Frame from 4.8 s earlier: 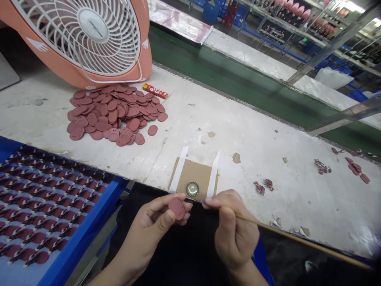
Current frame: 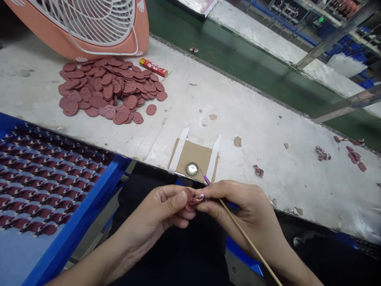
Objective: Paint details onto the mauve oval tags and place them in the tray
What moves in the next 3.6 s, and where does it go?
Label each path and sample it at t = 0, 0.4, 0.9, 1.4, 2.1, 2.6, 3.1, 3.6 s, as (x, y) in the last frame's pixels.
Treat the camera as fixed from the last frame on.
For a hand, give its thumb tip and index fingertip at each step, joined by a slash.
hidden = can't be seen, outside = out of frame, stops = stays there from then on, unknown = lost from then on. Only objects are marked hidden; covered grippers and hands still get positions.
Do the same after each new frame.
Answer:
wooden applicator stick with purple tip: (242, 231) (242, 233) (233, 236) (233, 237) (229, 234) (224, 233) (256, 244) (249, 242)
mauve oval tag: (189, 199) (188, 199) (185, 198) (187, 198) (185, 196) (182, 200) (190, 199) (191, 212)
small maroon and white figurine: (198, 199) (196, 199) (191, 202) (193, 203) (190, 200) (188, 204) (201, 206) (206, 225)
left hand: (192, 192)/(197, 201) (191, 192)/(196, 202) (192, 198)/(192, 202) (194, 198)/(193, 200) (192, 194)/(193, 198) (189, 192)/(192, 197) (199, 199)/(197, 193) (199, 222)/(206, 202)
right hand: (200, 205)/(195, 199) (200, 205)/(191, 198) (196, 205)/(191, 204) (197, 206)/(193, 206) (195, 205)/(191, 205) (195, 208)/(187, 211) (217, 218)/(217, 193) (223, 214)/(213, 205)

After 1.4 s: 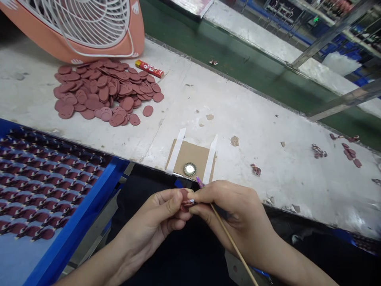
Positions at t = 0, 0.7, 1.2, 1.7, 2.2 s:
wooden applicator stick with purple tip: (228, 235) (224, 232) (220, 231) (250, 241) (243, 240)
mauve oval tag: (184, 199) (182, 196) (179, 200) (186, 199) (187, 212)
small maroon and white figurine: (189, 203) (186, 200) (184, 204) (197, 205) (201, 225)
left hand: (190, 198)/(190, 200) (188, 195)/(190, 198) (185, 192)/(189, 197) (195, 198)/(193, 193) (195, 222)/(201, 201)
right hand: (193, 205)/(189, 206) (191, 205)/(187, 205) (191, 207)/(183, 211) (212, 217)/(211, 192) (219, 213)/(208, 204)

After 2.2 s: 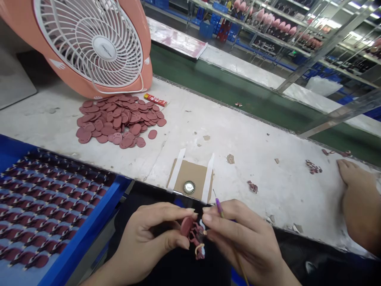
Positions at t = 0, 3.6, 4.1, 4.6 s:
wooden applicator stick with purple tip: (236, 253) hidden hidden (224, 223)
left hand: (194, 237)/(198, 216) (122, 194)/(135, 191) unknown

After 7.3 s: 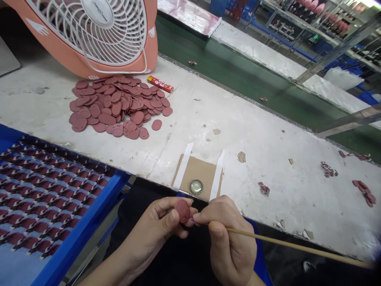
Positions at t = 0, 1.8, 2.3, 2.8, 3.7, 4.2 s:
wooden applicator stick with purple tip: (274, 241) hidden (240, 79) (333, 249) (269, 285) (264, 283)
mauve oval tag: (182, 211) hidden hidden hidden (200, 232) (199, 231)
small maroon and white figurine: (193, 63) (193, 63) (276, 19) (233, 190) (204, 219) (202, 221)
right hand: (214, 224)/(196, 224) (233, 64)/(236, 64) (232, 64)/(233, 65) (252, 201)/(245, 188) (215, 242)/(210, 235) (213, 243)/(207, 238)

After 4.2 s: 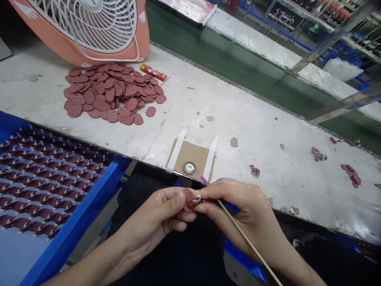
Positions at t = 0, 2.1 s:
wooden applicator stick with purple tip: (240, 230) (219, 214)
mauve oval tag: (188, 199) (173, 212)
small maroon and white figurine: (195, 199) (186, 224)
left hand: (191, 193)/(196, 201) (181, 228)/(187, 197)
right hand: (199, 206)/(193, 200) (203, 227)/(195, 214)

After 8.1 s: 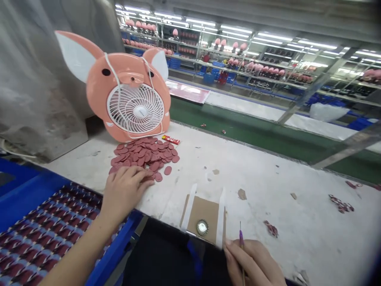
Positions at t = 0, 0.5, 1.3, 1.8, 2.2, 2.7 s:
wooden applicator stick with purple tip: hidden (252, 283) (253, 267) (255, 272) (246, 268) (255, 253)
mauve oval tag: hidden (217, 277) (185, 246) (191, 247) (191, 247) (186, 243)
left hand: (151, 180)/(149, 177) (216, 276)/(211, 272) (185, 240)/(193, 239) (191, 247)/(197, 237) (190, 248)/(196, 238) (187, 242)/(190, 233)

